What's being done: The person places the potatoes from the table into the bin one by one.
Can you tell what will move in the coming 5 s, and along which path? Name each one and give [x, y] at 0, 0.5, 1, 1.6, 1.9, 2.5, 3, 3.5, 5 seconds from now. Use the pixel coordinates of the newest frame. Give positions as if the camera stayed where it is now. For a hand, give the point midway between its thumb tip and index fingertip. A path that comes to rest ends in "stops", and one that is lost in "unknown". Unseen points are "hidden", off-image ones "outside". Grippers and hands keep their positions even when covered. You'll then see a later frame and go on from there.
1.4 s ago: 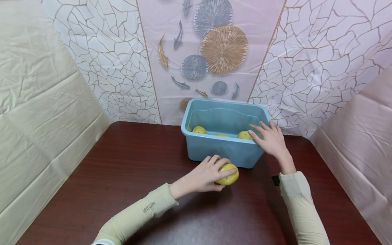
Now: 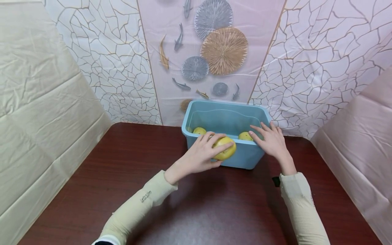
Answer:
round yellow potato: [224, 148] [223, 139] [222, 134] [222, 128] [221, 125] [220, 120] [222, 114] [221, 112] hidden
left hand: [231, 152] [230, 143] [230, 138] [229, 131] [229, 128] [228, 122] [230, 118] [229, 115] unknown

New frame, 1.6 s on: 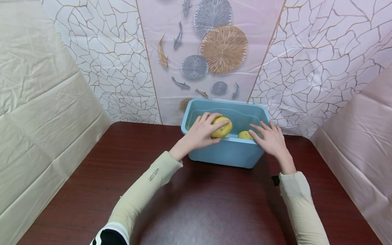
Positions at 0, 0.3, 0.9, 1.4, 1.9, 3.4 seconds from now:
round yellow potato: [221, 127] [220, 124] [220, 119] [222, 113] [220, 111] hidden
left hand: [229, 130] [228, 127] [228, 122] [230, 117] [228, 114] unknown

